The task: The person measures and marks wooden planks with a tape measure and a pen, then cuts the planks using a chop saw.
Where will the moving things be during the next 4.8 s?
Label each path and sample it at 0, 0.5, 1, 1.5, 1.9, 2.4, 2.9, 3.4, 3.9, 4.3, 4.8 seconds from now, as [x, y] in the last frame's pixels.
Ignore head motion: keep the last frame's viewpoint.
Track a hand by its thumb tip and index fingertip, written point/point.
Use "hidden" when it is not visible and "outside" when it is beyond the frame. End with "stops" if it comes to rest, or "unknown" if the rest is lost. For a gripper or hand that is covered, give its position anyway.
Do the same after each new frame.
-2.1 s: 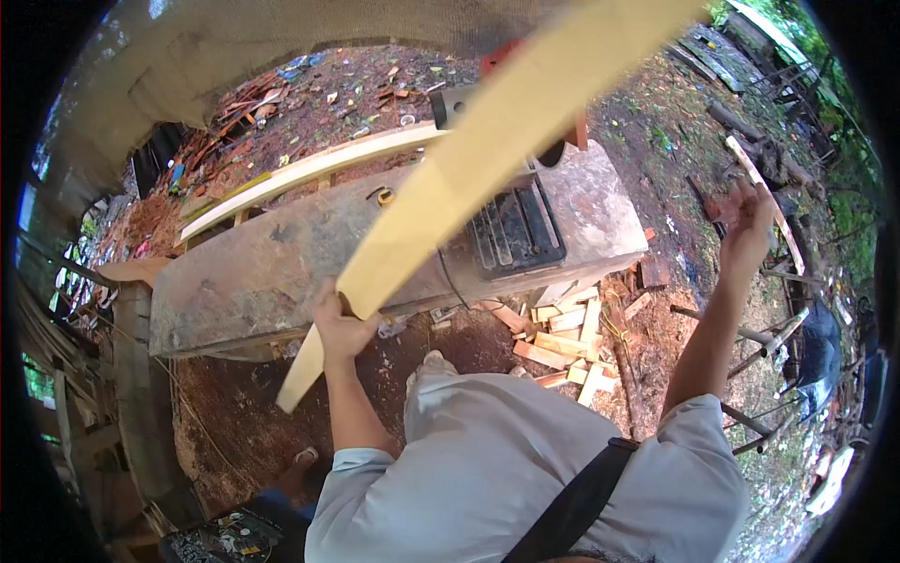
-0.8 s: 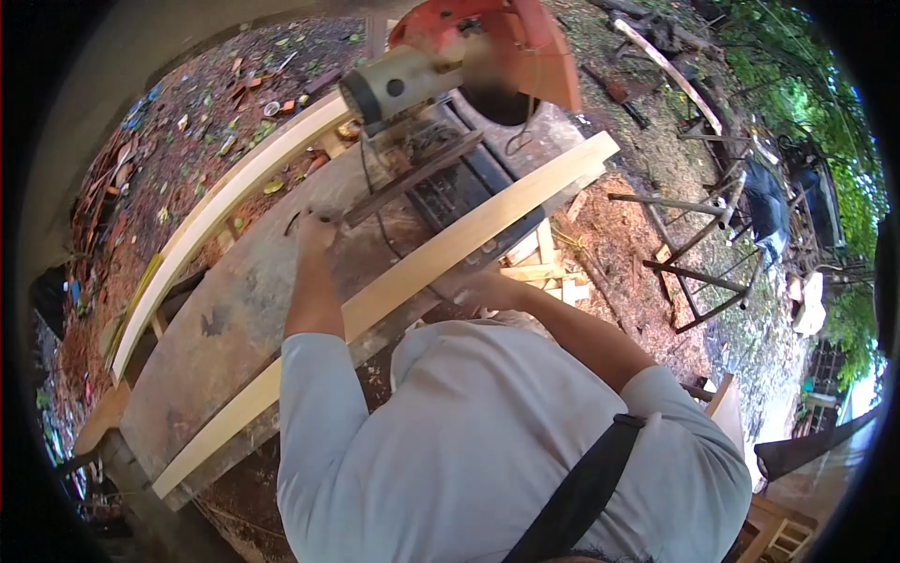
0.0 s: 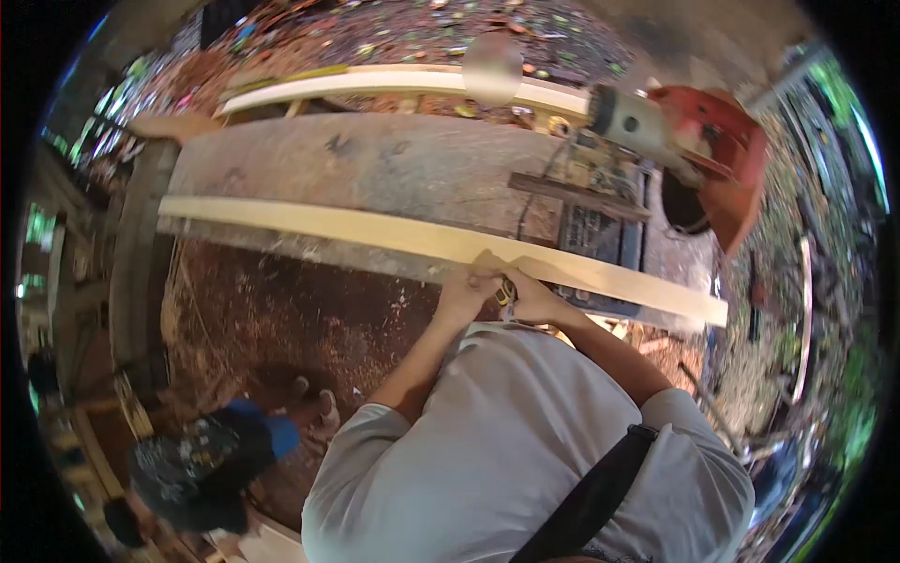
yellow and black tape measure: [505, 291] [555, 305] [574, 325] [558, 327] [429, 267] [391, 258] [405, 258] [560, 322] [714, 321] [710, 311] [714, 307]
pen: hidden hidden hidden hidden hidden hidden hidden hidden [703, 322] [694, 308] [699, 303]
left hand: [498, 279]/[493, 280] [257, 267]/[255, 257] [442, 265]/[447, 266] [259, 220]/[262, 220] [262, 222]/[262, 223] [256, 225]/[266, 219] [261, 223]/[270, 227] [403, 217]/[394, 216] [568, 295]/[579, 265] [550, 286]/[552, 261] [595, 318]/[584, 300]
right hand: [491, 315]/[491, 273] [558, 311]/[558, 306] [570, 329]/[572, 328] [599, 340]/[602, 342] [445, 270]/[450, 265] [394, 265]/[410, 261] [413, 263]/[420, 260] [554, 332]/[561, 329] [696, 321]/[703, 320] [689, 309]/[697, 304] [696, 305]/[704, 305]

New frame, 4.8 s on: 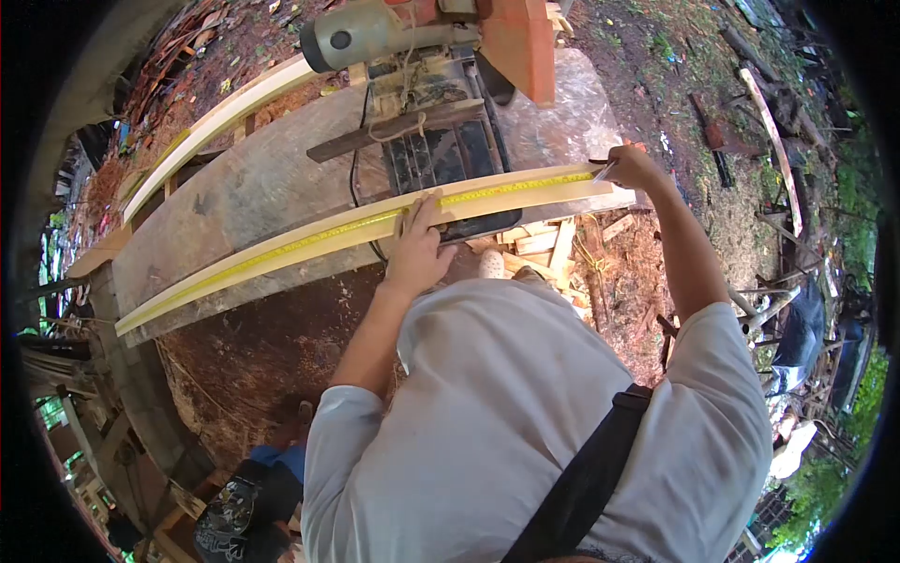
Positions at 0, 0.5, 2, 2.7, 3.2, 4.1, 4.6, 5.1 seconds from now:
pen: [603, 172] [615, 172] [516, 178] [514, 178] [516, 178] [606, 170] stops
left hand: [454, 249]/[435, 234] [467, 256]/[446, 253] [477, 243]/[462, 245] [478, 240]/[461, 243] [477, 238]/[461, 242] [482, 242]/[464, 245] [449, 234]/[438, 240] [394, 333]/[386, 339]
right hand: [598, 177]/[612, 172] [613, 183]/[618, 174] [488, 191]/[490, 191] [486, 192]/[487, 191] [487, 191]/[489, 190] [600, 184]/[610, 175] stops

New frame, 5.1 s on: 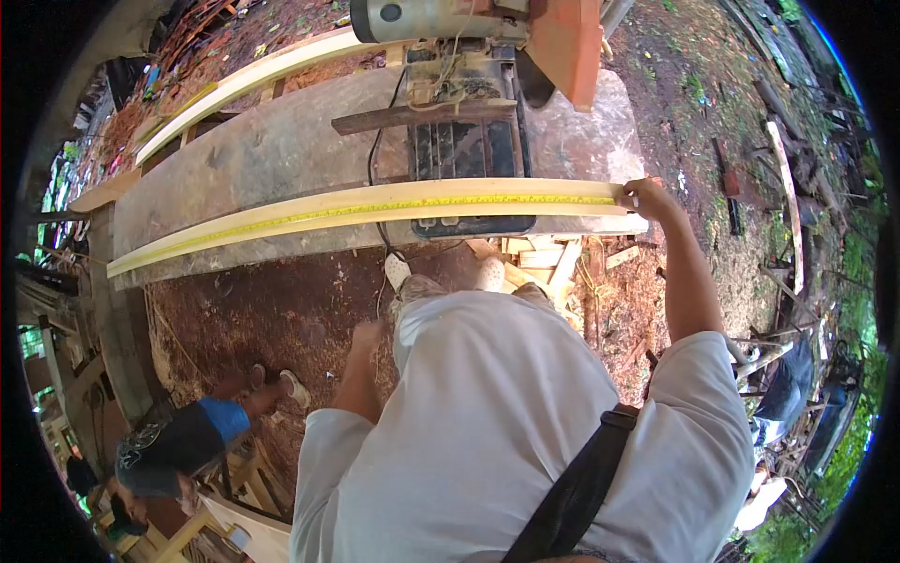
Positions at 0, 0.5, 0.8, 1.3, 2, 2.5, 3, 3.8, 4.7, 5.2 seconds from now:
long pale wooden plank: [322, 210] [322, 210] [322, 210] [322, 210] [322, 210] [324, 234] [331, 240] [336, 195] [341, 194] [343, 185]
yellow and black tape measure: [629, 201] [633, 208] [641, 240] [490, 273] [342, 204] [300, 138] [316, 121] stops
pen: [628, 192] [629, 192] [661, 246] [547, 235] [333, 232] [512, 232] hidden hidden hidden hidden
red and grey chop saw: [499, 23] [499, 23] [499, 23] [499, 23] [499, 23] [499, 23] [499, 23] [499, 23] [499, 23] [505, 45]
left hand: [384, 322]/[375, 327] [310, 272]/[324, 274] [221, 238]/[234, 223] [192, 243]/[199, 235] [340, 201]/[354, 210] [309, 145]/[298, 137] [282, 205]/[271, 203] [299, 156]/[278, 170] [345, 167]/[336, 146] unknown
right hand: [619, 200]/[624, 196] [623, 208]/[633, 200] [628, 246]/[633, 240] [484, 278]/[490, 276] [321, 224]/[341, 196] [513, 209]/[520, 206] [555, 205]/[555, 204] [578, 149]/[570, 146] [690, 143]/[699, 145] unknown

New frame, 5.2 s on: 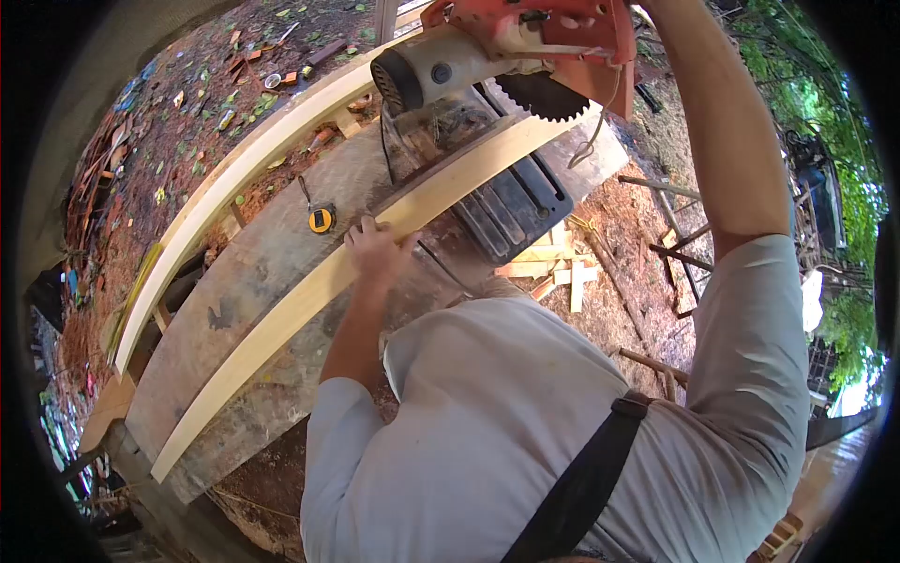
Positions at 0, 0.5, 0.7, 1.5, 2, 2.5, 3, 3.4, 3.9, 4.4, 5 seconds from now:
long pale wooden plank: [351, 267] [348, 257] [344, 258] [342, 257] [341, 258] [341, 259] [343, 259] [343, 259] [342, 260] [321, 268] [313, 252]
pen: hidden [587, 61] [592, 56] [594, 64] [596, 69] [599, 74] [601, 79] [602, 79] [605, 80] [606, 96] [607, 114]
red and grey chop saw: [519, 70] [521, 92] [521, 96] [522, 99] [521, 106] [520, 110] [522, 110] [522, 108] [523, 109] [520, 118] [530, 132]

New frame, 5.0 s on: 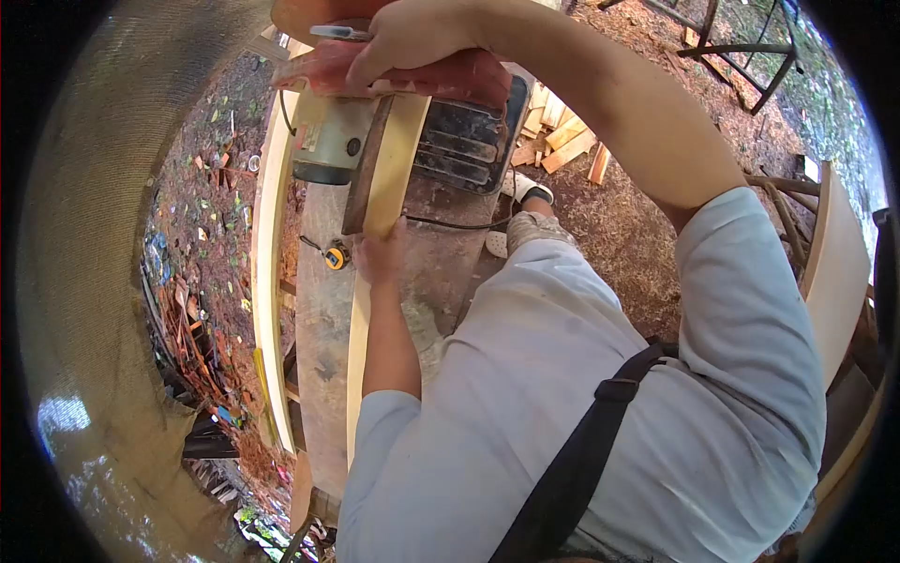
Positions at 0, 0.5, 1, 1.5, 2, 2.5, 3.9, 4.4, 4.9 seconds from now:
long pale wooden plank: [370, 267] [384, 268] [405, 268] [396, 289] [384, 304] [384, 304] [358, 329] [333, 307] [307, 297]
pen: [342, 32] [266, 50] [405, 20] [456, 19] hidden hidden hidden [270, 209] [259, 272]
red and grey chop saw: [368, 84] [318, 57] [260, 41] stops
short pale wooden offcut: hidden hidden [368, 13] [451, 30] [598, 26] hidden hidden hidden hidden
left hand: [400, 220]/[375, 230] [400, 247]/[369, 242] [408, 252]/[392, 252] [437, 241]/[417, 240] [440, 350]/[443, 352] [394, 388]/[394, 380] [383, 510]/[386, 504] [312, 439]/[311, 438] [276, 384]/[275, 379]
right hand: [367, 75]/[398, 80] [237, 60]/[269, 33] unknown

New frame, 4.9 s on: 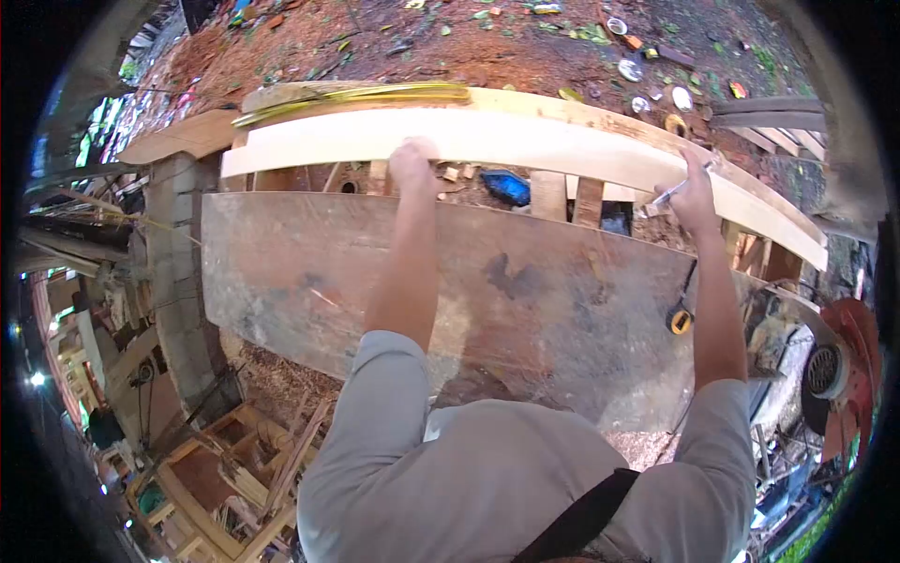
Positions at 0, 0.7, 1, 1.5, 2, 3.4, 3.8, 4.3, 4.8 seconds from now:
long pale wooden plank: [520, 145] [522, 135] [528, 137] [553, 142] [370, 53] [370, 53] [370, 53] hidden hidden
pen: [672, 193] [643, 161] [631, 159] [633, 155] [557, 253] [305, 330] [228, 302] [221, 350] [220, 378]
left hand: [412, 141]/[420, 136] [407, 133]/[413, 123] [400, 127]/[404, 117] [419, 127]/[426, 112] [415, 236]/[397, 230] [399, 434]/[410, 434] [358, 426]/[362, 427] [250, 465]/[253, 463] [236, 473]/[231, 470]
right hand: [664, 184]/[690, 151] [637, 169]/[638, 143] [626, 161]/[625, 136] [629, 165]/[634, 148] [549, 249]/[565, 210] [307, 339]/[307, 321] [227, 308]/[223, 295] [248, 369]/[252, 369] [221, 380]/[220, 377]

